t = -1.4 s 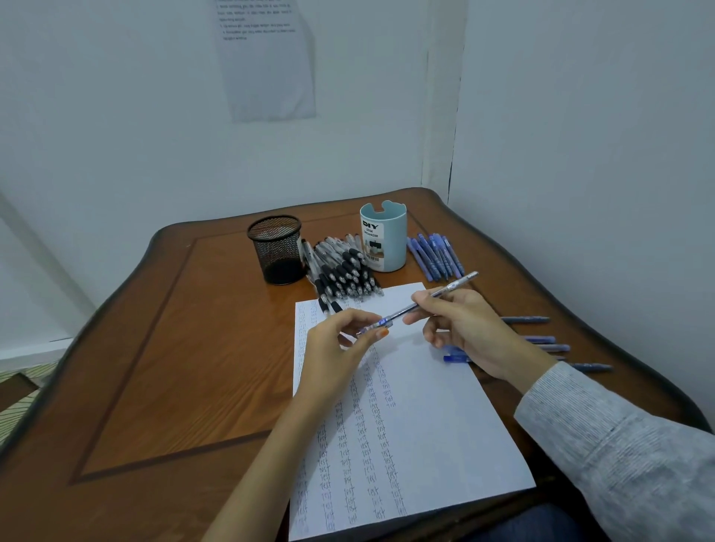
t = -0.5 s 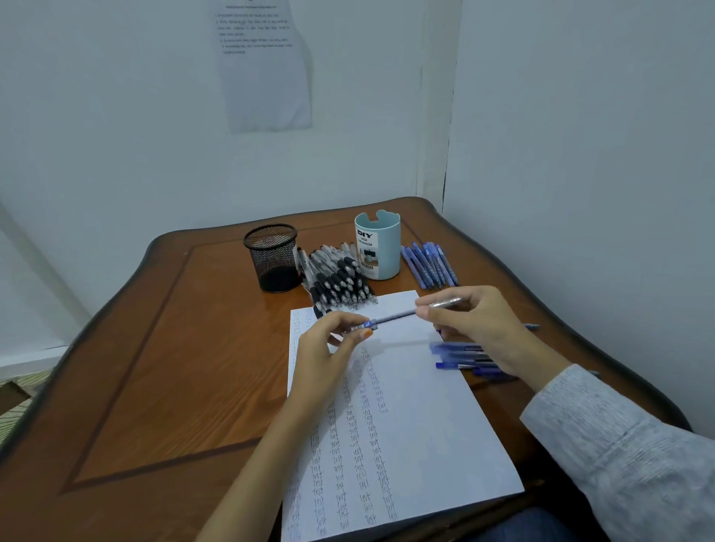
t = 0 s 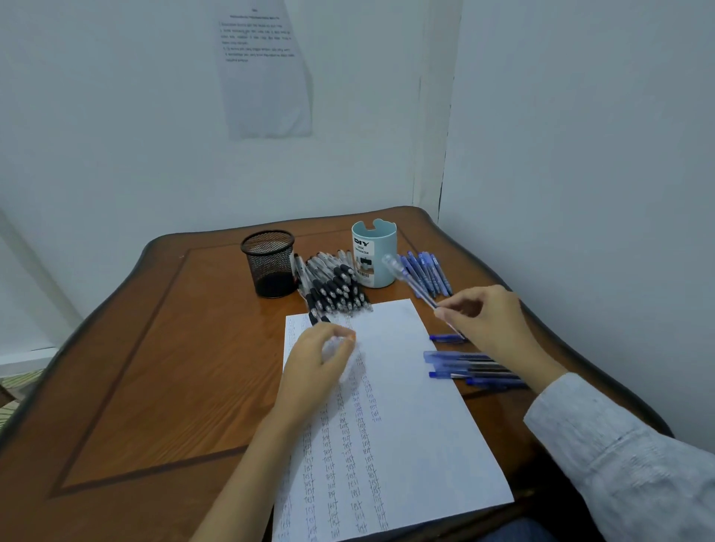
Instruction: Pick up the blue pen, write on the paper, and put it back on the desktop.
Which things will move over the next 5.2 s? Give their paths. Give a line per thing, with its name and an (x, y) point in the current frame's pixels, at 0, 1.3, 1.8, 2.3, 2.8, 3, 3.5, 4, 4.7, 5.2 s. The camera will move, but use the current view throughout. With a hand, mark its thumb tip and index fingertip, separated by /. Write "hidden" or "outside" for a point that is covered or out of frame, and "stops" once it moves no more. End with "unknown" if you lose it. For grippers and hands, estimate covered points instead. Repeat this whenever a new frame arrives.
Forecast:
clear silver pen: (425, 296) (453, 273) stops
blue retractable pen: (460, 339) (460, 339) (466, 328) (460, 358) (431, 351) (423, 378) (411, 384) stops
left hand: (351, 334)/(358, 328) (378, 358)/(372, 345) (369, 362)/(370, 345) (336, 357)/(342, 350) (358, 380)/(348, 359) stops
right hand: (437, 307)/(436, 300) (456, 282)/(456, 284) (446, 323)/(446, 323) (385, 349)/(418, 348) (432, 287)/(384, 331) (372, 350)/(390, 375) (389, 375)/(396, 391) (384, 376)/(393, 389) (389, 376)/(403, 391) (389, 374)/(404, 390)

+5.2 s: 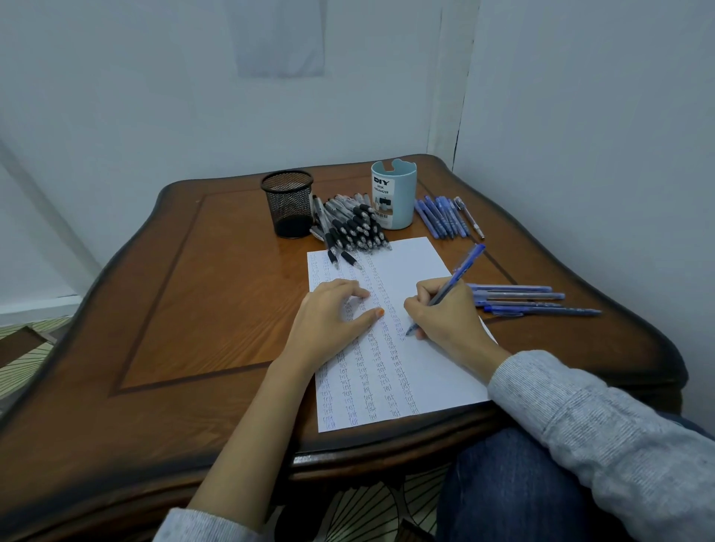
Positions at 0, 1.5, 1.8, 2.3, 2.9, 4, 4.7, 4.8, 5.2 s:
blue retractable pen: (445, 291) (446, 269) (446, 267) (453, 248) (485, 204) (467, 214) stops
light blue pen: (502, 287) (502, 287) (502, 287) (502, 287) (502, 287) (502, 287) (485, 262) (482, 276) (469, 285)
translucent blue pen cap: (458, 287) (458, 287) (458, 287) (458, 287) (458, 287) (458, 287) (448, 254) (439, 271) (415, 286)
left hand: (381, 307)/(369, 291) (380, 307)/(375, 287) (380, 306)/(375, 287) (382, 305)/(375, 288) (386, 290)/(378, 282) (386, 292)/(378, 285) (382, 294)/(374, 288) (378, 294)/(374, 288) (373, 291)/(372, 289)
right hand: (411, 302)/(427, 313) (440, 245)/(414, 262) (439, 247)/(417, 261) (449, 244)/(446, 234) (482, 204)/(486, 202) (471, 226)/(466, 223) (454, 260)/(459, 261) (442, 271)/(453, 273) (418, 281)/(421, 273)

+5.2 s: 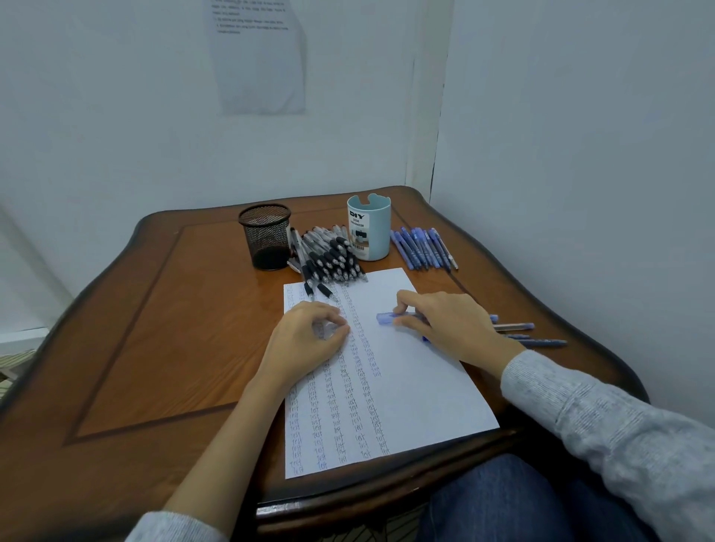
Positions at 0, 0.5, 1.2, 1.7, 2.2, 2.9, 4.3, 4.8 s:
light blue pen: (439, 318) (435, 311) (425, 260) (421, 319) (415, 328) (414, 330) (430, 317) (444, 275)
translucent blue pen cap: (389, 318) (379, 312) (374, 322) stops
left hand: (347, 325)/(347, 323) (347, 325)/(347, 324) (347, 325)/(347, 323) (351, 332)/(340, 333) (364, 360)/(348, 321) (364, 360)/(351, 321) (363, 360)/(353, 325) (363, 347)/(349, 344)
right hand: (392, 314)/(395, 305) (385, 311)/(386, 293) (391, 296)/(377, 284) (363, 322)/(382, 334) (378, 328)/(401, 349) (384, 340)/(397, 350) (391, 307)/(409, 329) (413, 278)/(407, 281)

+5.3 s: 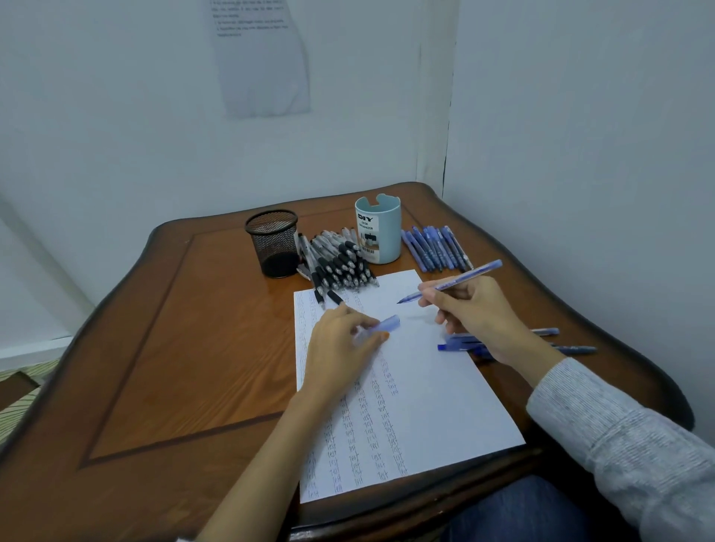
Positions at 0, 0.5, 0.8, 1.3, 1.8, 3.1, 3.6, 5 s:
light blue pen: (450, 283) (430, 288) (428, 295) (432, 300) (422, 281) (448, 244) stops
translucent blue pen cap: (385, 326) (384, 307) (384, 310) (388, 315) (382, 297) (434, 228) (440, 233) (440, 233)
clear pen with blue end: (534, 333) (534, 333) (534, 333) (534, 333) (534, 333) (534, 333) (534, 333) (500, 338)
translucent blue pen cap: (459, 340) (459, 340) (459, 340) (459, 340) (459, 340) (459, 340) (459, 340) (442, 309)
left hand: (386, 329)/(380, 323) (381, 315)/(379, 302) (380, 317)/(381, 303) (385, 322)/(387, 309) (377, 305)/(378, 296) (399, 333)/(388, 307) (395, 332)/(387, 318) (375, 342)/(380, 340)
right hand: (425, 288)/(421, 284) (408, 290)/(402, 294) (404, 299)/(399, 302) (407, 304)/(403, 307) (418, 279)/(413, 273) (443, 249)/(453, 248) (449, 276)/(448, 276) (440, 306)/(435, 302)

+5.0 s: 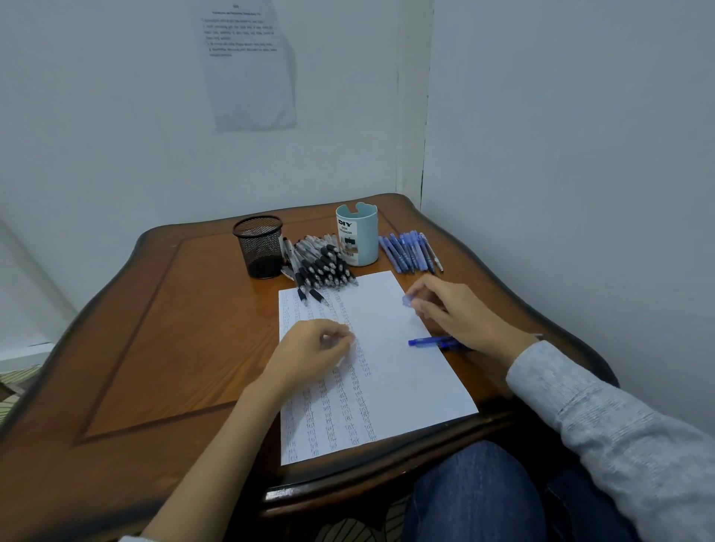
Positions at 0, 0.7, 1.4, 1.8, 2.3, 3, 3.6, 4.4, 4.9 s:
clear pen with blue end: (449, 316) (404, 325) (432, 320) (418, 317) (390, 326) (385, 338) (387, 336) (394, 334) (415, 310)
translucent blue pen cap: (410, 302) (367, 327) (360, 337) stops
left hand: (351, 332)/(355, 332) (323, 341)/(330, 329) (320, 341)/(329, 329) (328, 348)/(337, 338) (344, 355)/(337, 339) (357, 366)/(339, 341) (357, 366)/(340, 342) (356, 365)/(340, 341) (339, 348)/(339, 342)
right hand: (409, 299)/(405, 297) (363, 324)/(369, 324) (399, 290)/(379, 289) (380, 301)/(364, 298) (360, 310)/(378, 341) (371, 345)/(383, 354) (373, 343)/(382, 352) (378, 343)/(385, 350) (384, 295)/(395, 321)

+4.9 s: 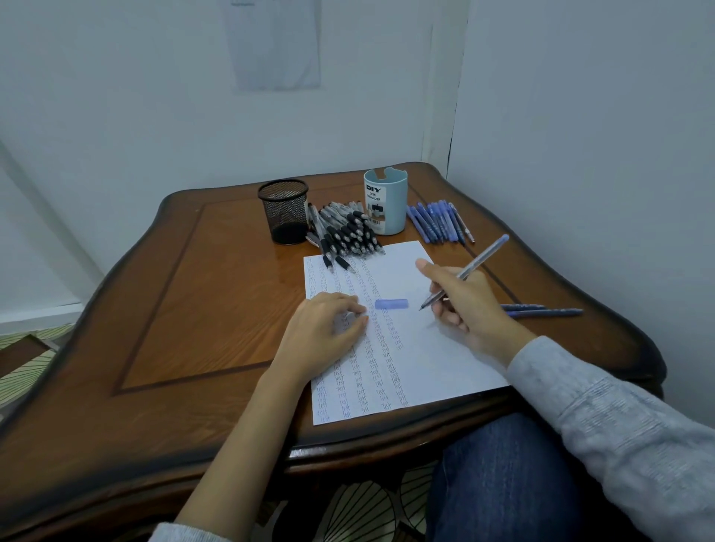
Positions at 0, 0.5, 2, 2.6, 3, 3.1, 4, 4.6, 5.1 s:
clear pen with blue end: (465, 272) (467, 251) (440, 275) (436, 262) (436, 275) (447, 240) (451, 217) stops
translucent blue pen cap: (391, 304) (393, 303) (397, 282) (394, 274) (395, 278) (418, 223) (441, 201) (447, 201) (447, 201)
dark blue capped pen: (508, 306) (508, 306) (508, 306) (508, 306) (508, 306) (508, 306) (508, 306) (494, 288) (470, 265)
left hand: (369, 315)/(367, 309) (384, 307)/(379, 290) (377, 285)/(388, 277) (379, 280)/(387, 267) (373, 271)/(375, 258) (371, 279)/(367, 259) (391, 291)/(378, 271) (387, 291)/(379, 284) (357, 284)/(364, 289)
right hand: (418, 261)/(429, 289) (433, 258)/(429, 258) (417, 275)/(413, 275) (423, 262)/(420, 254) (442, 275)/(438, 263) (459, 253)/(459, 244) (445, 217)/(447, 216) (440, 300)/(438, 296) (388, 284)/(399, 283)

